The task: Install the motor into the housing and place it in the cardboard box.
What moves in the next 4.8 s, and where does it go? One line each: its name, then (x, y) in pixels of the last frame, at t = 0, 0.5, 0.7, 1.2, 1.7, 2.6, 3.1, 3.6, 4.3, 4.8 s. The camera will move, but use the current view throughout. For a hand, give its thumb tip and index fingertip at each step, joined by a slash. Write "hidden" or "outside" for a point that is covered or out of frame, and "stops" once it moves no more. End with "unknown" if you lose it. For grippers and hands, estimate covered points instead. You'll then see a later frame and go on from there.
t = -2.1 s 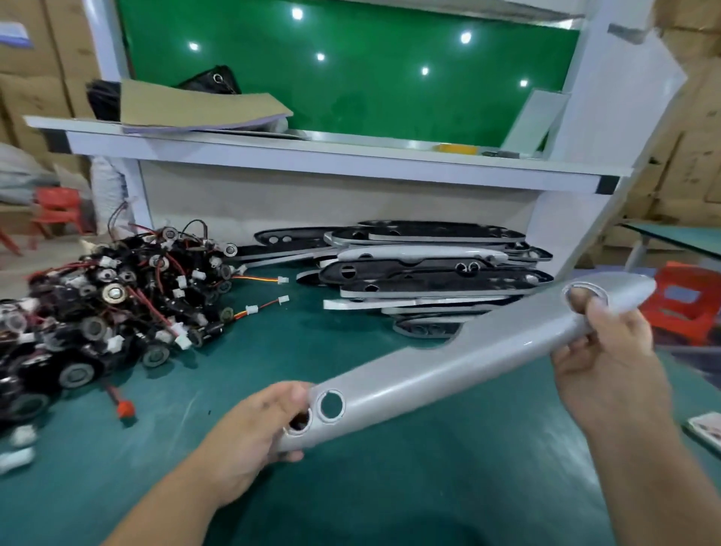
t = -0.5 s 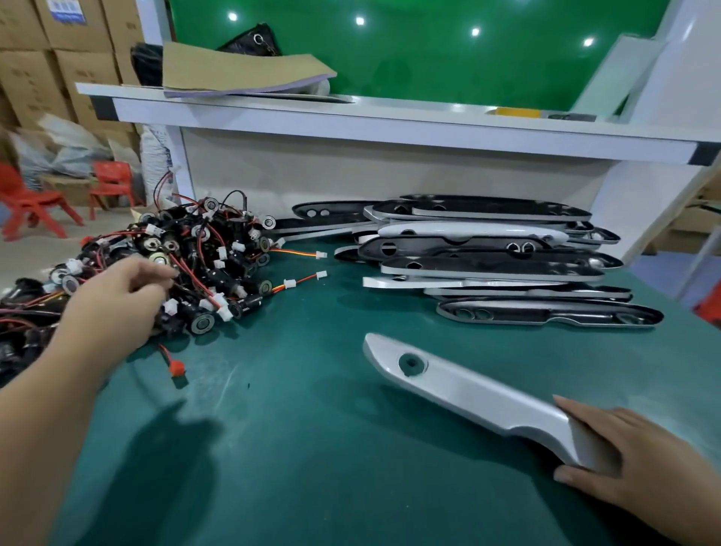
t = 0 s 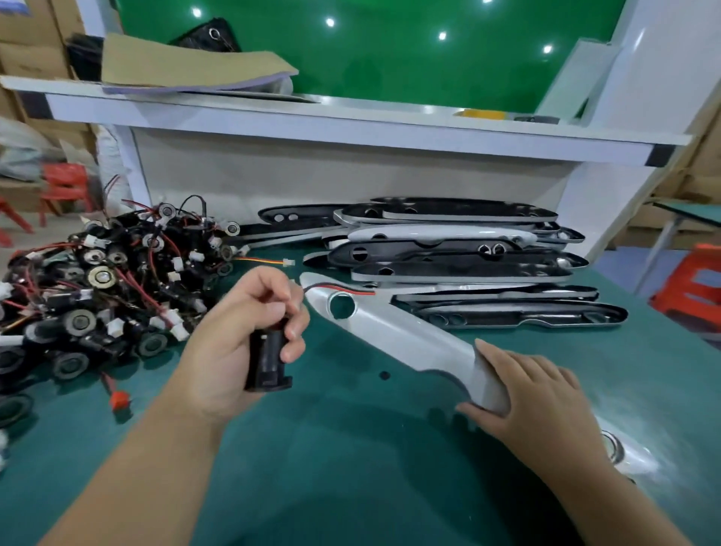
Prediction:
silver plastic housing: (462, 362) (462, 365) (446, 392) (455, 389) (454, 390) (444, 376) (475, 391) (486, 406) (499, 418) (500, 423)
black wired motor with round metal face: (268, 355) (236, 359) (279, 382) (306, 412) (317, 349) (326, 329) (344, 329) (352, 341) (356, 360) (361, 365)
left hand: (284, 314)/(289, 302) (250, 318)/(261, 315) (310, 338)/(308, 350) (310, 451)/(302, 381) (322, 340)/(294, 369) (312, 315)/(334, 317) (315, 308)/(359, 327) (342, 329)/(348, 333) (351, 344)/(328, 339) (354, 350)/(329, 350)
right hand: (459, 414)/(482, 351) (460, 406)/(487, 349) (446, 432)/(456, 366) (456, 440)/(468, 372) (457, 432)/(473, 371) (450, 392)/(457, 346) (344, 345)/(344, 306) (342, 353)/(360, 315) (348, 352)/(374, 353) (330, 374)/(382, 361)

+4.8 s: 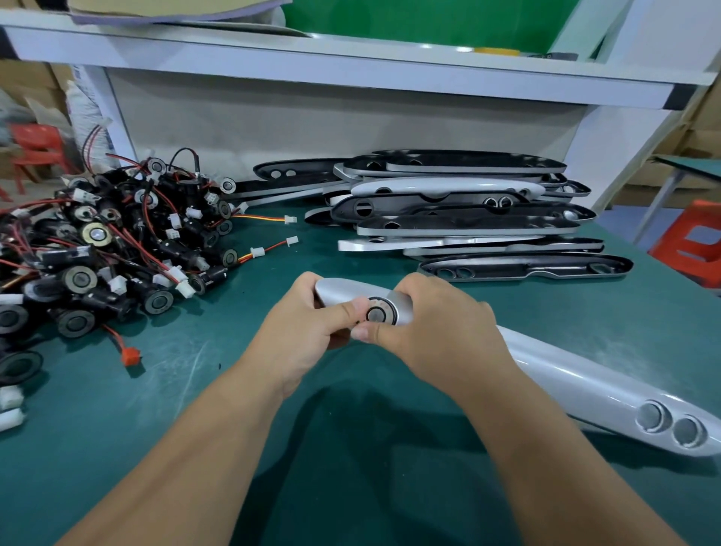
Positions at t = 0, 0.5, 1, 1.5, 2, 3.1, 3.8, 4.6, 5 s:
silver plastic housing: (520, 362) (535, 365) (528, 367) (496, 357) (506, 362) hidden hidden hidden hidden
black wired motor with round metal face: (377, 313) (383, 320) (386, 317) (373, 326) (373, 331) hidden hidden hidden hidden
left hand: (370, 299)/(343, 300) (361, 290)/(345, 305) (364, 289)/(351, 303) (377, 322)/(348, 300) (377, 323)/(345, 313) unknown
right hand: (348, 322)/(398, 309) (364, 327)/(397, 315) (362, 319)/(408, 315) (453, 380)/(460, 320) (468, 390)/(480, 313) unknown

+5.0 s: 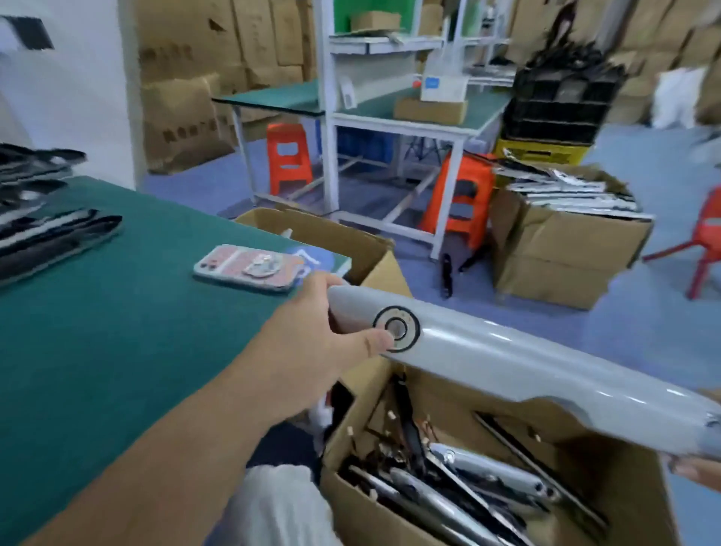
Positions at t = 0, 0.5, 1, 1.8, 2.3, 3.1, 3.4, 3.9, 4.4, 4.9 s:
silver plastic housing: hidden outside (508, 492) hidden hidden hidden hidden hidden hidden hidden
silver plastic housing: (28, 261) (28, 261) (28, 261) (28, 261) (66, 275) outside outside outside outside outside

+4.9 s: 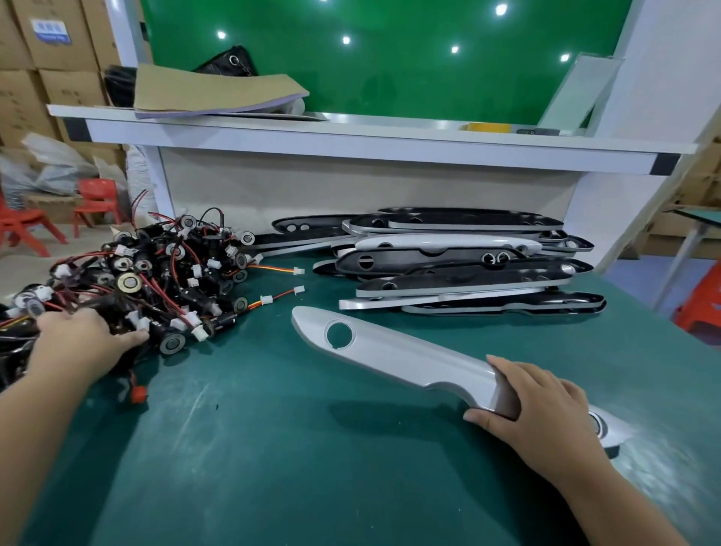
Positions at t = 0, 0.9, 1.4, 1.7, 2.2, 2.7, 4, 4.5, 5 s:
silver plastic housing: (451, 371) (478, 351) (473, 355) (454, 365) (462, 357) (443, 367) (450, 384) outside hidden
black wired motor with round metal face: (99, 315) (260, 362) (280, 349) (313, 329) (352, 321) (347, 340) (341, 354) outside hidden
left hand: (139, 338)/(93, 349) (292, 362)/(281, 333) (310, 347)/(300, 325) (342, 308)/(321, 301) (331, 320)/(297, 279) (339, 338)/(326, 311) (338, 356)/(320, 336) outside unknown
right hand: (471, 408)/(484, 351) (484, 386)/(520, 345) (477, 392)/(509, 346) (463, 405)/(491, 352) (479, 396)/(503, 347) (402, 369)/(422, 332) (533, 445)/(553, 389) unknown

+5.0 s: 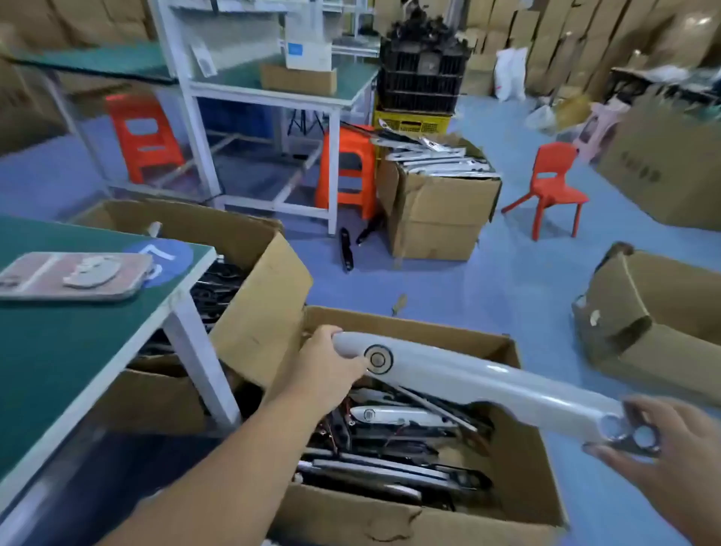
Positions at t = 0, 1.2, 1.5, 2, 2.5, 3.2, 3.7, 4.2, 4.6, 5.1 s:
left hand: (366, 355)/(349, 335) outside unknown
right hand: (558, 443)/(601, 410) (231, 355)/(228, 317) outside unknown

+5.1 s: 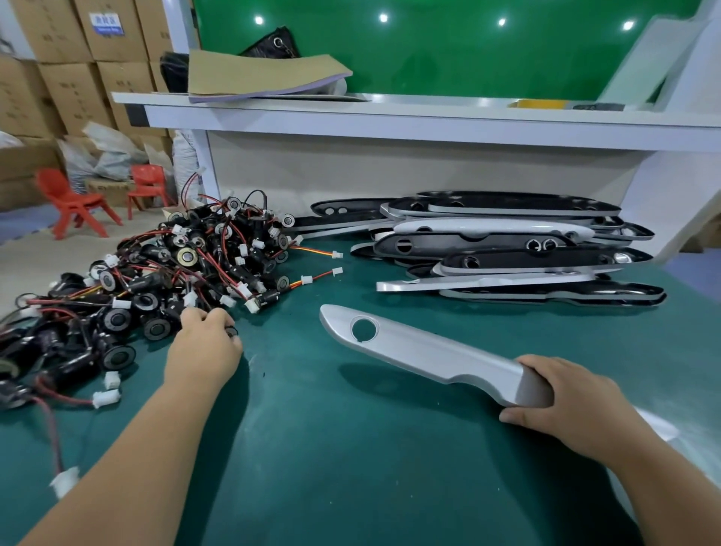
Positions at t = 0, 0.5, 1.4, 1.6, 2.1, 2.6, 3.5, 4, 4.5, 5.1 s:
silver plastic housing: (473, 366) (487, 354) (486, 344) (488, 346) (485, 355) (499, 365) (509, 370) (526, 378) (522, 380) (521, 382)
black wired motor with round metal face: (228, 330) (231, 306) (366, 313) (368, 311) (371, 317) (380, 319) (388, 330) (395, 344) (392, 348) (391, 350)
left hand: (235, 333)/(225, 325) (272, 297)/(251, 287) (371, 311)/(381, 298) (365, 303)/(367, 291) (366, 308)/(351, 287) (370, 316)/(355, 289) (383, 319)/(366, 296) (387, 335)/(373, 313) (389, 331)/(373, 321) (383, 328)/(370, 326)
right hand: (494, 407)/(509, 355) (499, 392)/(523, 345) (506, 392)/(531, 338) (505, 393)/(530, 338) (482, 377)/(490, 332) (381, 330)/(388, 310) (387, 351)/(393, 303) (384, 355)/(420, 330) (380, 359)/(416, 333) (390, 348)/(412, 329)

